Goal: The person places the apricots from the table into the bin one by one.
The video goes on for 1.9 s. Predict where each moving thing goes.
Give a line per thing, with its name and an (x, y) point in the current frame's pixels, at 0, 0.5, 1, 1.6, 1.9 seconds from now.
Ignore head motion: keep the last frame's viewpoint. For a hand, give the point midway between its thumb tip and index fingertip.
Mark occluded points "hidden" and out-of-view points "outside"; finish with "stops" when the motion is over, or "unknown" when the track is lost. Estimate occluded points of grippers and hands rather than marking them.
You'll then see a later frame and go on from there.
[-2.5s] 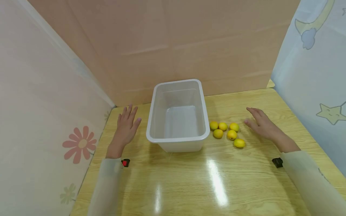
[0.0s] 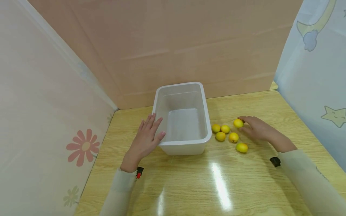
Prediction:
yellow apricot: (238, 123) (234, 115) (226, 108) (212, 103) (206, 103)
right hand: (244, 124) (240, 117) (232, 109) (218, 105) (211, 105)

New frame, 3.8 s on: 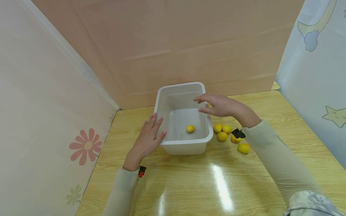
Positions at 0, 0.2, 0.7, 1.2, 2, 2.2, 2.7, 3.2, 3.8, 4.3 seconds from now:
yellow apricot: (227, 129) (227, 129) (227, 129) (227, 129) (227, 129) (227, 129) (227, 129) (226, 128) (226, 129) (227, 120)
right hand: (200, 107) (202, 106) (211, 102) (225, 105) (232, 121) (232, 123) (232, 126) (231, 129) (231, 129) (231, 120)

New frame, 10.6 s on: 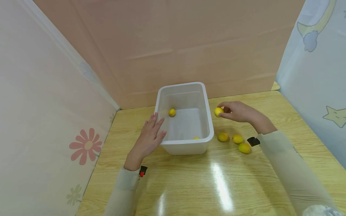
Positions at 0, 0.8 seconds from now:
yellow apricot: (219, 112) (209, 101)
right hand: (222, 113) (213, 103)

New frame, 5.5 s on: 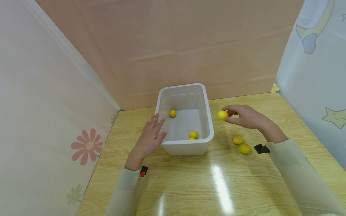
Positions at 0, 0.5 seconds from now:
yellow apricot: (222, 115) (213, 107)
right hand: (227, 117) (217, 109)

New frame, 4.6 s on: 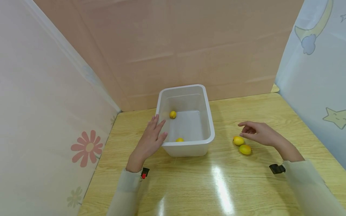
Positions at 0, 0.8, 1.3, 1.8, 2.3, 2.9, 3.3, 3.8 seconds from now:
yellow apricot: (238, 141) (238, 141) (238, 141) (237, 140) (236, 135) (231, 123) (224, 116) (218, 107)
right hand: (244, 132) (246, 137) (244, 140) (241, 141) (239, 137) (236, 125) (229, 118) (222, 109)

